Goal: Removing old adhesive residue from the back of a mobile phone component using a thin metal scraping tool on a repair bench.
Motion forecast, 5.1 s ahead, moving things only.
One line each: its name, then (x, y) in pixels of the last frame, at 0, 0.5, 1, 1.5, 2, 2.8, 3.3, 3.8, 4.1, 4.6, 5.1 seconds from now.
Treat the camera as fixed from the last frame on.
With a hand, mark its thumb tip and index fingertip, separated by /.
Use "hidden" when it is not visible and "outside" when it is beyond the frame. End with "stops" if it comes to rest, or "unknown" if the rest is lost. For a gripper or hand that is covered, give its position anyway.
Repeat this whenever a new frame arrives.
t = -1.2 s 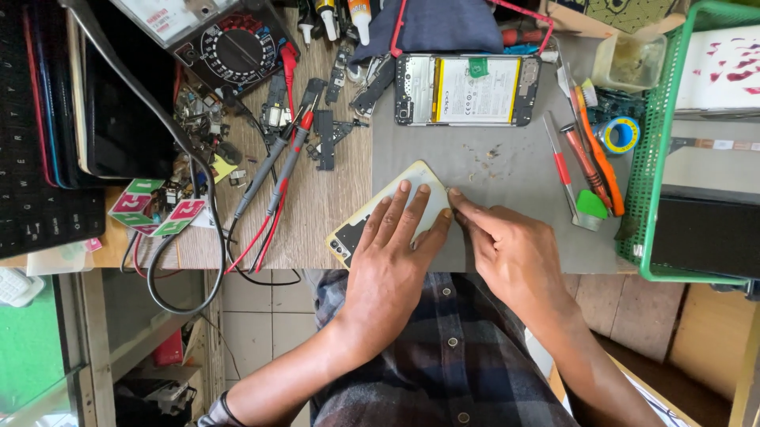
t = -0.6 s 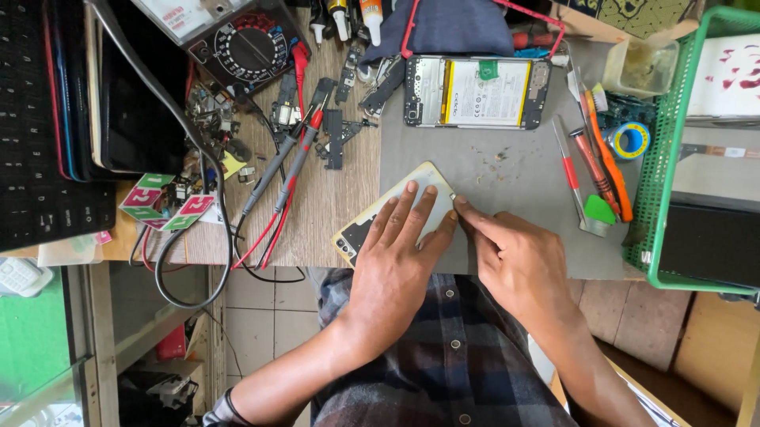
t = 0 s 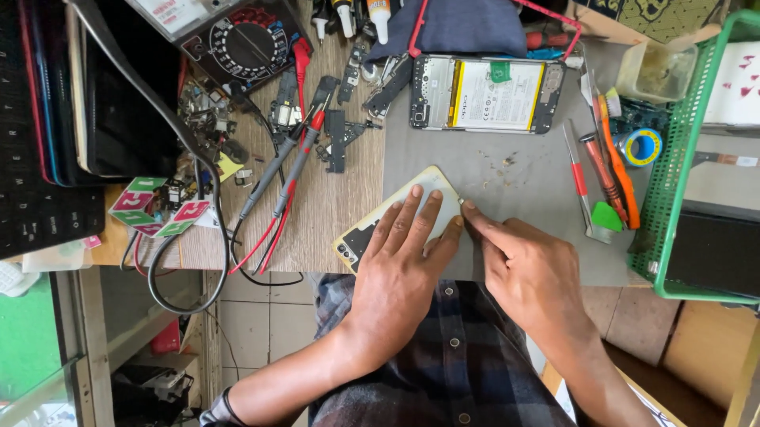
pale yellow phone back cover: (399, 223) (399, 224) (402, 228) (400, 226) (401, 226) (400, 227) (397, 225) (400, 229) (400, 241) stops
thin metal scraping tool: (468, 218) (465, 214) (469, 220) (464, 217) (465, 213) (466, 213) (456, 205) (475, 194) (473, 231) (461, 225) (457, 217)
left hand: (436, 241)/(456, 220) (441, 242)/(457, 222) (429, 247)/(459, 225) (433, 245)/(456, 224) (436, 245)/(456, 224) (432, 247)/(456, 226) (436, 241)/(452, 224) (426, 253)/(455, 232) (430, 262)/(447, 249) (428, 265)/(438, 221) (421, 260)/(435, 222)
right hand: (492, 235)/(465, 205) (483, 226)/(460, 195) (486, 231)/(467, 208) (480, 232)/(463, 204) (479, 223)/(458, 194) (483, 222)/(459, 195) (475, 216)/(450, 188) (485, 205)/(468, 181) (483, 237)/(467, 219) (474, 230)/(455, 215) (476, 232)/(449, 198)

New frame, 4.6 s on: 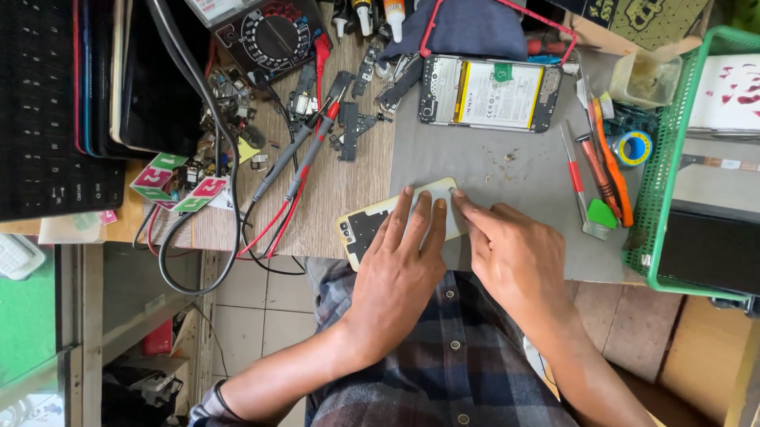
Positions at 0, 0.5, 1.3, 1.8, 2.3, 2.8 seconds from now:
right hand: (474, 217)/(457, 202) (476, 221)/(451, 189) (480, 225)/(454, 192) (472, 205)/(451, 181) (474, 210)/(451, 192) (472, 219)/(457, 203)

